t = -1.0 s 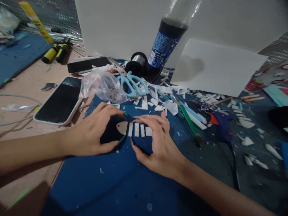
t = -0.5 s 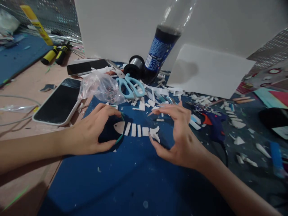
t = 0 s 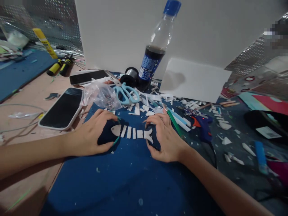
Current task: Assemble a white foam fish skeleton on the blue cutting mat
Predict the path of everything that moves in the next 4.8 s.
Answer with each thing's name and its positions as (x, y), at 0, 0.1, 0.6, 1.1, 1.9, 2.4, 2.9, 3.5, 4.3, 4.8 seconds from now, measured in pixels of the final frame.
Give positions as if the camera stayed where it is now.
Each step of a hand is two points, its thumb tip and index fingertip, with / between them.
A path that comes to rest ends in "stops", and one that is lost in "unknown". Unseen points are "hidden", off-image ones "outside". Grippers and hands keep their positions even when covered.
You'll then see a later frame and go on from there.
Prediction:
black spool of clear fishing line: (130, 77) (130, 77) (130, 77) (130, 77) (130, 77) (133, 77) (128, 61) (154, 41) (141, 96) (138, 98)
left hand: (113, 138)/(118, 120) (113, 139)/(118, 120) (113, 139)/(118, 121) (112, 139)/(119, 121) (113, 126)/(122, 117) (139, 78)/(136, 72) (134, 59)/(132, 62) (144, 27)/(143, 41) (150, 100)/(144, 91) (147, 102)/(139, 92)
right hand: (149, 141)/(145, 124) (149, 142)/(145, 125) (149, 142)/(145, 127) (151, 142)/(145, 127) (149, 138)/(148, 124) (149, 137)/(147, 124) (161, 124)/(161, 114) (145, 80)/(147, 77) (154, 92)/(176, 102) (139, 104)/(138, 109)

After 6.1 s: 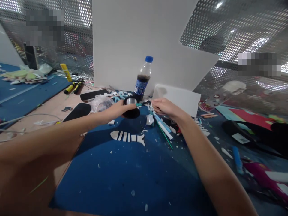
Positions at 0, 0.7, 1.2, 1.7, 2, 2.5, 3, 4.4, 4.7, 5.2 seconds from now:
black spool of clear fishing line: (131, 107) (127, 115) (150, 119) stops
left hand: (136, 105)/(131, 105) (140, 113)/(136, 98) (140, 91)/(140, 96) (140, 72)/(145, 74) (131, 59)/(134, 63) (130, 81)/(129, 82) (134, 81)/(133, 83) (135, 88)/(137, 81) (135, 87)/(138, 81) (135, 87)/(140, 79)
right hand: (148, 99)/(157, 109) (150, 92)/(161, 106) (162, 70)/(167, 86) (133, 95)/(131, 87) (129, 92)/(132, 98) (148, 79)/(144, 82) (133, 90)/(130, 94) (145, 83)/(142, 86) (155, 79)/(151, 80) (140, 89)/(138, 90)

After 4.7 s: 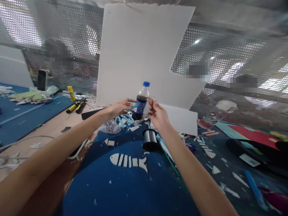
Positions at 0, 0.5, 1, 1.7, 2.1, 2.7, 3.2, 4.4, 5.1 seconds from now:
left hand: (134, 108)/(136, 102) (134, 108)/(138, 100) (133, 107)/(136, 101) (133, 108)/(136, 104) (134, 111)/(137, 106) (137, 115)/(139, 108) (123, 119)/(130, 104) (126, 96)/(125, 102) (121, 87)/(122, 93)
right hand: (151, 100)/(148, 101) (138, 109)/(137, 109) (135, 113)/(135, 116) (135, 110)/(137, 115) (137, 109)/(134, 108) (137, 108)/(134, 108) (138, 107)/(135, 106) (135, 117)/(134, 120) (134, 120)/(135, 123)

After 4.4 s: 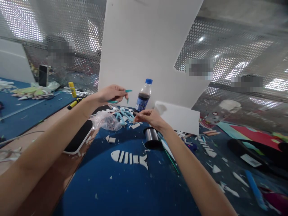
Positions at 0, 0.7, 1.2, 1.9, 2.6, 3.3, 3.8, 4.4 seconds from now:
left hand: (128, 93)/(127, 99) (123, 84)/(124, 90) (121, 90)/(124, 94) (117, 94)/(119, 98) (134, 111)/(139, 98) (133, 111)/(129, 113) (133, 102)/(134, 102) (129, 100)/(133, 98)
right hand: (137, 114)/(136, 118) (136, 118)/(136, 120) (137, 113)/(135, 116) (139, 114)/(132, 116) (138, 117)/(131, 119) (138, 118)/(131, 121) (138, 117)/(133, 125) (137, 119)/(134, 127)

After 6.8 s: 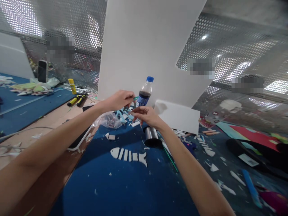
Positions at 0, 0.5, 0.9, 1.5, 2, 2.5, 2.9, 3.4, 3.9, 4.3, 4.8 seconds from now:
left hand: (134, 99)/(132, 103) (135, 92)/(139, 103) (140, 101)/(142, 104) (135, 104)/(137, 100) (134, 105)/(137, 100) (136, 104)/(141, 98) (135, 103)/(139, 96) (135, 104)/(139, 98) (139, 106)/(136, 108) (137, 100)/(133, 107) (135, 94)/(133, 99)
right hand: (132, 114)/(131, 113) (142, 99)/(141, 109) (143, 101)/(139, 104) (148, 98)/(145, 102) (151, 96)/(151, 103) (140, 103)/(143, 110) (137, 103)/(139, 112) (137, 106)/(141, 114) (139, 105)/(136, 107) (139, 105)/(136, 106) (138, 104)/(140, 108)

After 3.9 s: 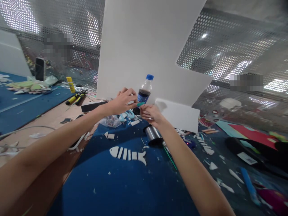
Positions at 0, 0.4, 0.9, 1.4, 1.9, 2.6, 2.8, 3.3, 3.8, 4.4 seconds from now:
left hand: (139, 104)/(136, 106) (137, 98)/(133, 106) (135, 92)/(133, 98) (131, 85)/(129, 93) (127, 78)/(126, 85) (121, 73)/(121, 80) (118, 70)/(118, 78) (119, 70)/(117, 77) (116, 71)/(114, 77) (113, 68)/(110, 74)
right hand: (138, 104)/(135, 106) (138, 104)/(135, 104) (137, 103)/(139, 107) (150, 97)/(147, 104) (149, 96)/(140, 113) (137, 119)/(137, 123) (138, 119)/(137, 121) (138, 114)/(138, 118) (142, 112)/(144, 116) (143, 114)/(145, 117)

